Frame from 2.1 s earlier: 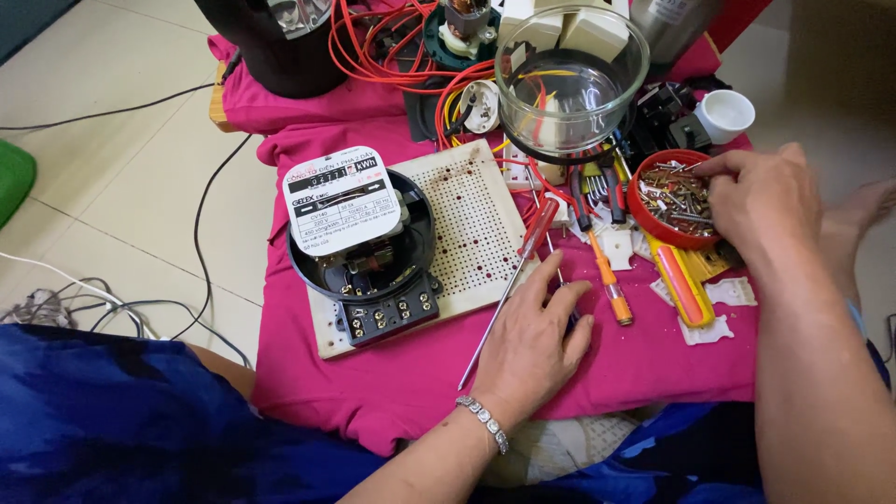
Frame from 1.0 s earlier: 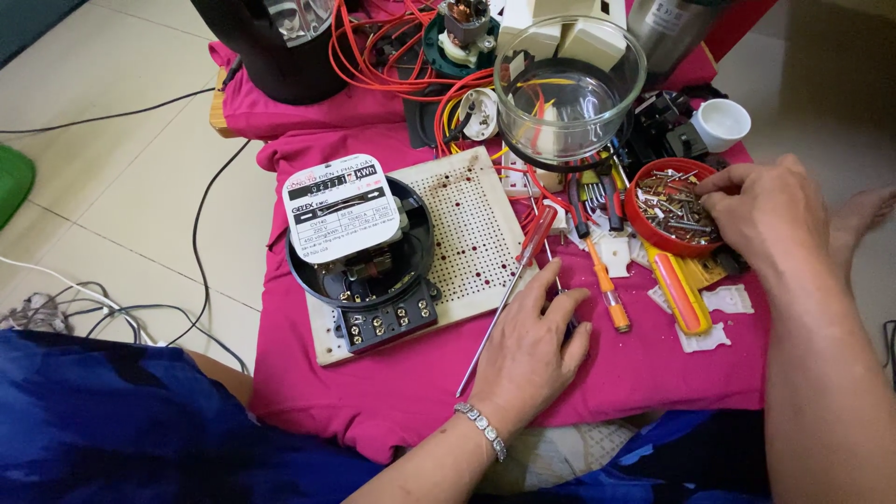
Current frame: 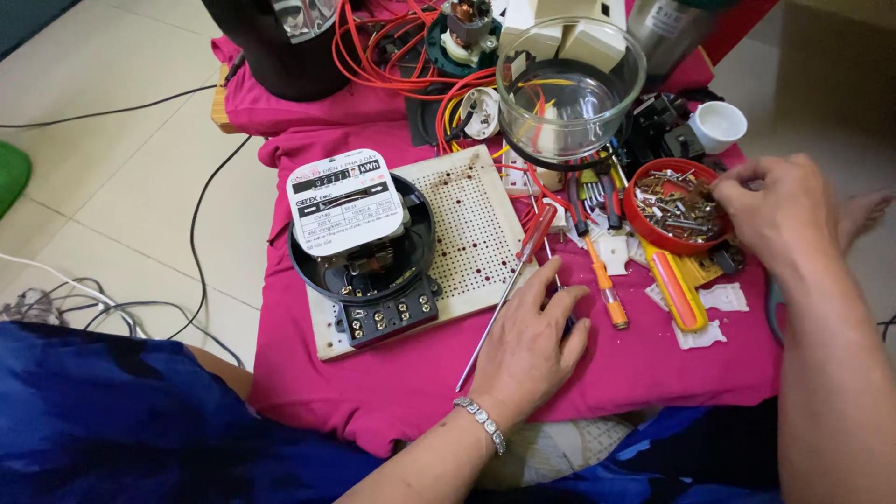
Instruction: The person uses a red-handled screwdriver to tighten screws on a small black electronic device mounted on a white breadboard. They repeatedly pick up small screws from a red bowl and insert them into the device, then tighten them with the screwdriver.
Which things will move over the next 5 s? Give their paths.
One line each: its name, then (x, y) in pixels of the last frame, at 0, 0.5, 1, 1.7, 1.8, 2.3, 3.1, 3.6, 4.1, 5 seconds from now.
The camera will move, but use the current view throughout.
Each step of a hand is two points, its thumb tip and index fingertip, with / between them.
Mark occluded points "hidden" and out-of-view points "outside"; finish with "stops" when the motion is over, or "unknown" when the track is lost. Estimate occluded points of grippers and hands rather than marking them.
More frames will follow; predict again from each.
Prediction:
red-handled screwdriver: (512, 281) (512, 281) (512, 281) (512, 281) (512, 281) (526, 278) (522, 279) (394, 196) (306, 227) (282, 236)
small metal screw: (714, 182) (645, 186) (441, 282) hidden hidden hidden hidden hidden hidden hidden
left hand: (583, 324)/(577, 290) (579, 341)/(588, 312) (434, 318)/(430, 283) (314, 317)/(315, 307) (326, 316)/(327, 310) (336, 321)/(335, 311) (345, 323)/(343, 310) (346, 326)/(344, 314) (345, 326)/(344, 314) (350, 331)/(344, 314)
right hand: (724, 187)/(732, 189) (665, 198)/(670, 173) (463, 286)/(455, 258) (524, 248)/(572, 267) (519, 250)/(572, 273) (530, 260)/(550, 281) (529, 272)/(536, 274) (390, 206)/(395, 185) (320, 248)/(332, 233) (304, 265)/(309, 252)

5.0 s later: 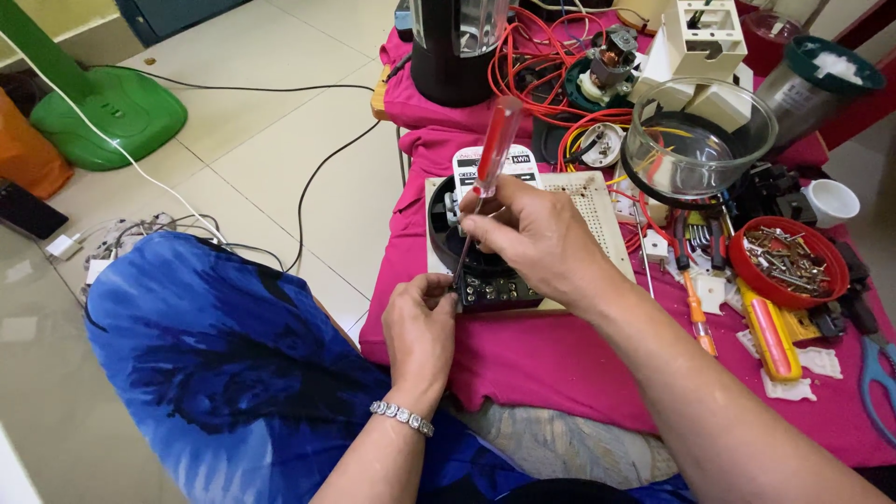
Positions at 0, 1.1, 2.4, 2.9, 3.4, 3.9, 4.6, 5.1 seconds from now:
red-handled screwdriver: (484, 189) (478, 210) (509, 197) (513, 198) (519, 194) (531, 187) (550, 186) (543, 192)
right hand: (468, 223)/(469, 216) (469, 248)/(472, 241) (486, 236)/(482, 229) (484, 239)/(481, 229) (488, 236)/(485, 226) (494, 226)/(493, 220) (505, 222)/(506, 213) (501, 230)/(502, 220)

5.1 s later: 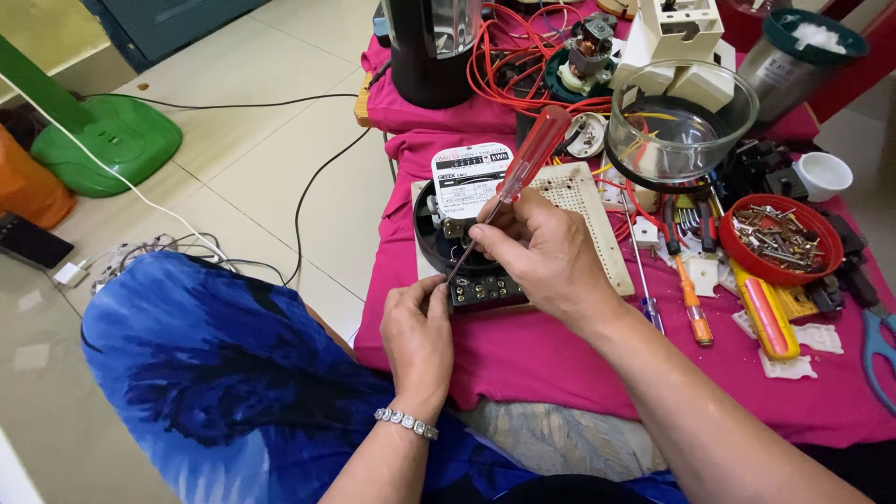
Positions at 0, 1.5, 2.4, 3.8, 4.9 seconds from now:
red-handled screwdriver: (507, 192) (463, 190) (476, 189) (462, 194) (456, 201)
right hand: (480, 230)/(481, 220) (446, 230)/(451, 227) (457, 240)/(444, 221) (443, 242)/(439, 235) (447, 251)/(437, 243)

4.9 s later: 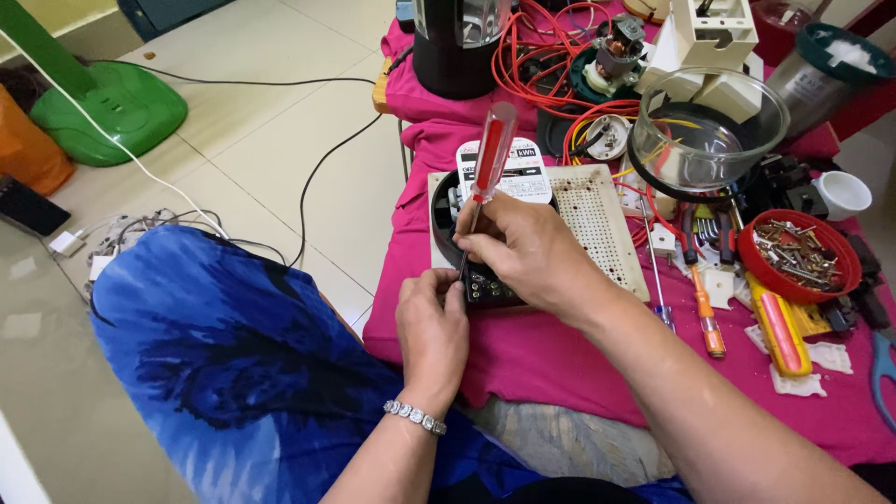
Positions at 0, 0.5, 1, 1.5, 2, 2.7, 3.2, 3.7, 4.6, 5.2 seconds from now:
red-handled screwdriver: (483, 192) (483, 186) (480, 185) (484, 185) (470, 192) (481, 186) (483, 184) (471, 195) (476, 183) (463, 173)
right hand: (470, 242)/(460, 234) (463, 240)/(460, 235) (466, 242)/(461, 232) (469, 240)/(466, 229) (467, 247)/(448, 236) (467, 241)/(454, 233) (460, 238)/(459, 230) (454, 247)/(458, 245) (456, 249)/(464, 239) (468, 190)/(474, 105)

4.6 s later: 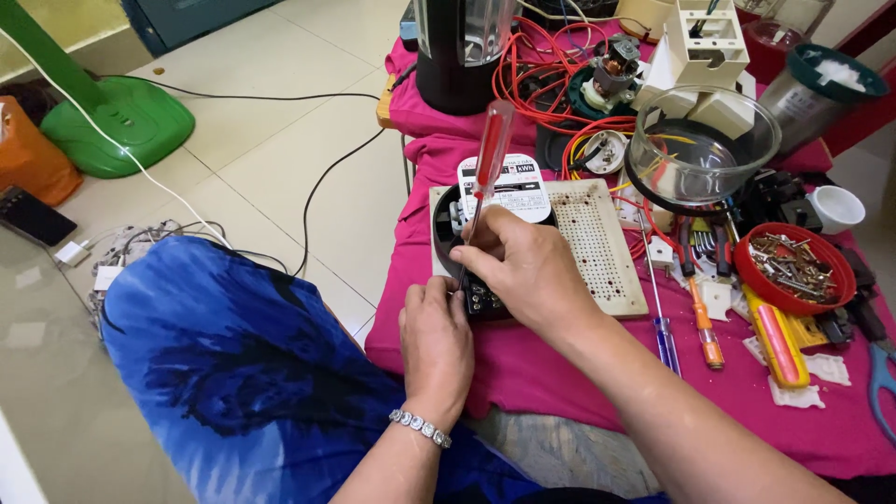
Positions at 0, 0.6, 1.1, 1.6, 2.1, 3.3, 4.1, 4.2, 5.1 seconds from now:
red-handled screwdriver: (483, 193) (472, 184) (481, 192) (489, 194) (476, 202) (481, 197) (469, 204) (464, 206) (465, 211)
right hand: (463, 257)/(471, 247) (477, 200)/(483, 119) (478, 201)/(474, 179) (480, 206)/(468, 160) (466, 219)/(457, 177) (465, 210)/(477, 194) (453, 219)/(470, 210) (446, 221)/(471, 210) (445, 227)/(455, 212)

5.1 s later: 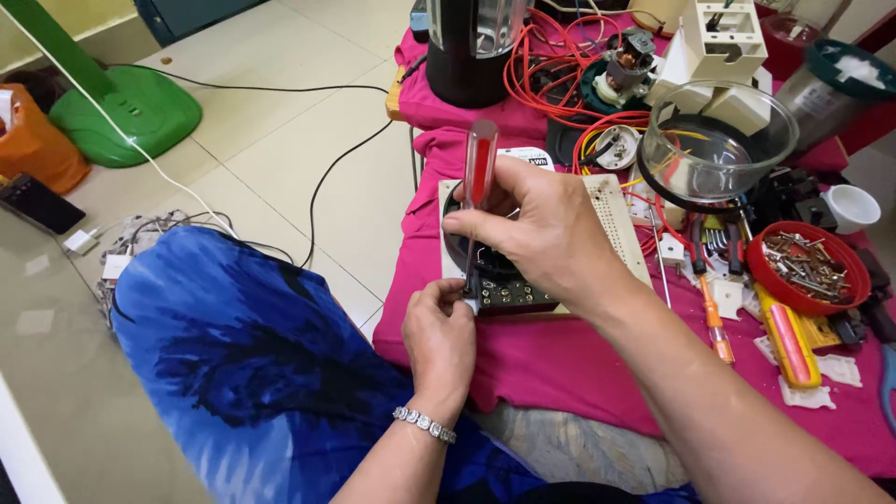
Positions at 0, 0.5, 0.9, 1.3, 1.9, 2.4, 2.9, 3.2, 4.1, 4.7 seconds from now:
red-handled screwdriver: (475, 207) (477, 207) (478, 204) (497, 199) (491, 200) (495, 204) (495, 203) (498, 206) (722, 256) (673, 294)
left hand: (458, 307)/(461, 289) (457, 307)/(462, 289) (456, 305)/(466, 288) (461, 304)/(459, 283) (464, 299)/(467, 289) (466, 302)/(465, 287) (467, 299)/(464, 295) (467, 301)/(467, 292) (572, 312)/(573, 297) (621, 347)/(640, 327)
right hand: (454, 223)/(464, 207) (476, 225)/(464, 204) (468, 221)/(470, 203) (485, 215)/(486, 191) (490, 226)/(462, 175) (497, 220)/(464, 143) (491, 221)/(465, 149) (481, 212)/(474, 168) (710, 220)/(711, 212) (661, 269)/(686, 227)

